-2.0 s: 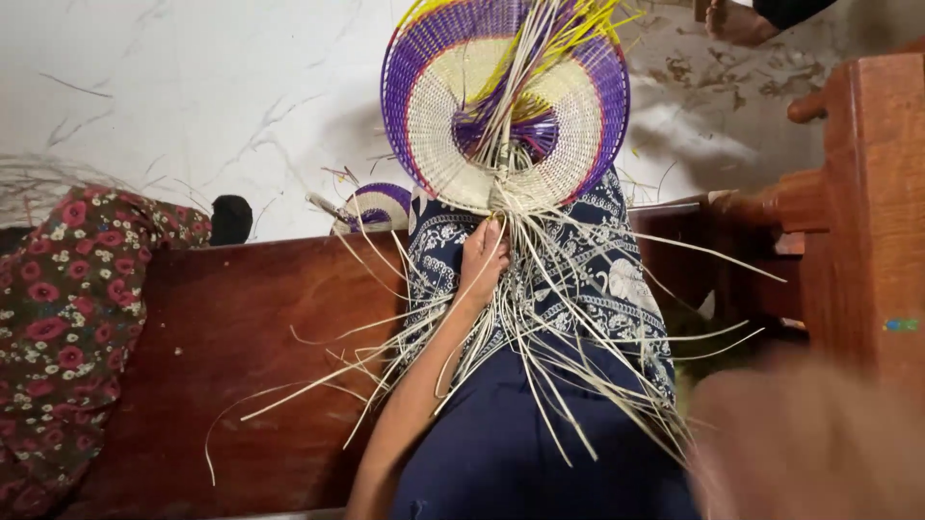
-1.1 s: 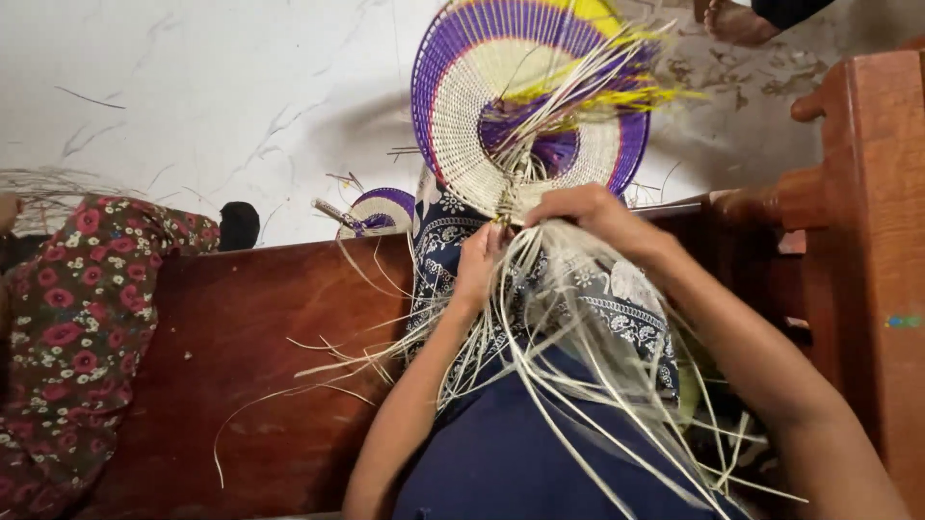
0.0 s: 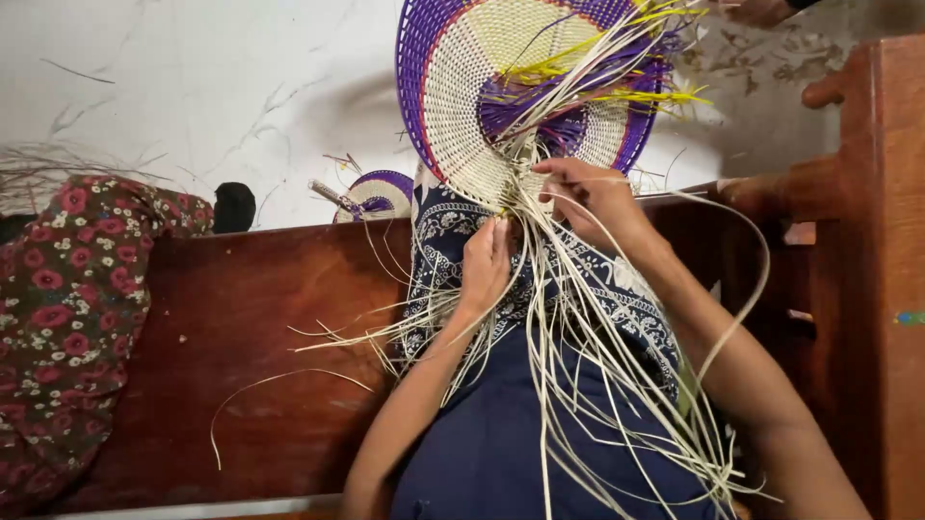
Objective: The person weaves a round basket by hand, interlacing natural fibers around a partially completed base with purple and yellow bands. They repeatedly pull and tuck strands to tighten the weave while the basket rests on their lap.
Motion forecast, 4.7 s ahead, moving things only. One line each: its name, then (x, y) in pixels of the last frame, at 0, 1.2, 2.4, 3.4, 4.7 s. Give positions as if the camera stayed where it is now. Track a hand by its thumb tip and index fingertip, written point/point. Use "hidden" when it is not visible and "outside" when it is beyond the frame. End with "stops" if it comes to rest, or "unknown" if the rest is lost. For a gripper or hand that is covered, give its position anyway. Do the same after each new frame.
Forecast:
round woven basket with purple and yellow bands and loose fibers: (533, 95) (543, 105) (539, 116) (530, 113) (512, 131)
left hand: (499, 220)/(514, 233) (508, 234)/(510, 261) (503, 235)/(505, 262) (494, 230)/(508, 244) (511, 272)/(504, 264)
right hand: (551, 192)/(537, 167) (551, 145)/(550, 140) (554, 139)/(547, 147) (501, 251)/(488, 227) (482, 180)/(494, 187)

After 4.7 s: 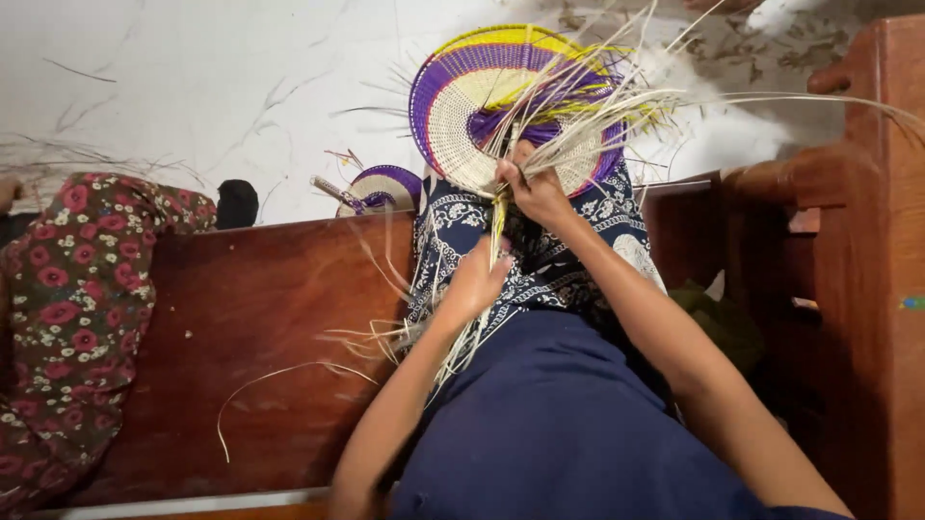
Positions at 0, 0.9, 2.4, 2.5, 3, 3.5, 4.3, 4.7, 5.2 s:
left hand: (516, 259)/(509, 252) (519, 230)/(507, 169) (499, 172)/(507, 192) (501, 176)/(508, 191) (498, 169)/(494, 174) (321, 177)/(321, 182) (540, 239)/(514, 181) (548, 245)/(541, 189) (546, 244)/(538, 199)
right hand: (486, 166)/(498, 174) (496, 189)/(502, 190) (506, 203)/(509, 185) (506, 204)/(510, 184) (530, 171)/(530, 182) (546, 151)/(536, 176) (563, 162)/(555, 176) (861, 127)/(833, 138) (524, 178)/(522, 168)

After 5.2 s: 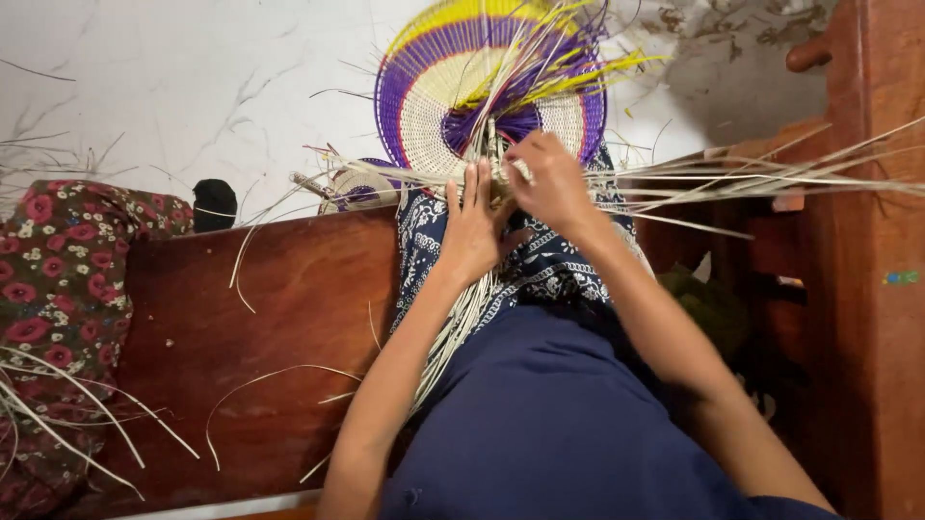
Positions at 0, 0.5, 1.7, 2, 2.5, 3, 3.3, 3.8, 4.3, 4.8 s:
left hand: (531, 237)/(521, 191) (485, 178)/(468, 179) (482, 187)/(478, 184) (484, 181)/(476, 183) (507, 205)/(504, 204) (498, 193)/(489, 194) (494, 191)/(485, 190) (492, 153)/(485, 141) (505, 196)/(499, 135) (503, 195)/(493, 130)
right hand: (506, 170)/(504, 160) (496, 197)/(507, 190) (507, 178)/(508, 174) (515, 174)/(511, 175) (485, 163)/(495, 168) (575, 27)/(414, 99) (497, 183)/(489, 172) (522, 164)/(506, 160) (650, 131)/(612, 144) (547, 181)/(533, 173)

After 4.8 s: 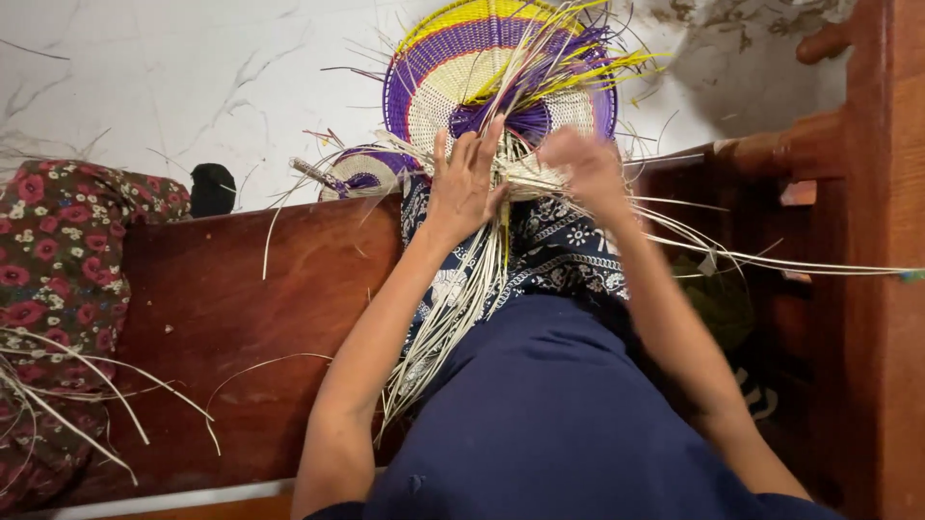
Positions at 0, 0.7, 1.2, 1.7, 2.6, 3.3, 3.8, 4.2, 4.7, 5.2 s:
left hand: (507, 184)/(499, 117) (506, 186)/(499, 148) (494, 163)/(484, 169) (494, 173)/(488, 169) (485, 188)/(481, 184) (522, 177)/(523, 173) (509, 181)/(516, 169) (514, 177)/(521, 175) (513, 166)/(511, 177) (505, 168)/(515, 171)
right hand: (554, 169)/(540, 161) (489, 175)/(491, 160) (519, 174)/(515, 166) (515, 180)/(509, 172) (536, 183)/(528, 177) (548, 130)/(528, 141) (507, 164)/(535, 174) (559, 93)/(553, 77) (521, 170)/(518, 169) (514, 175)/(509, 172)

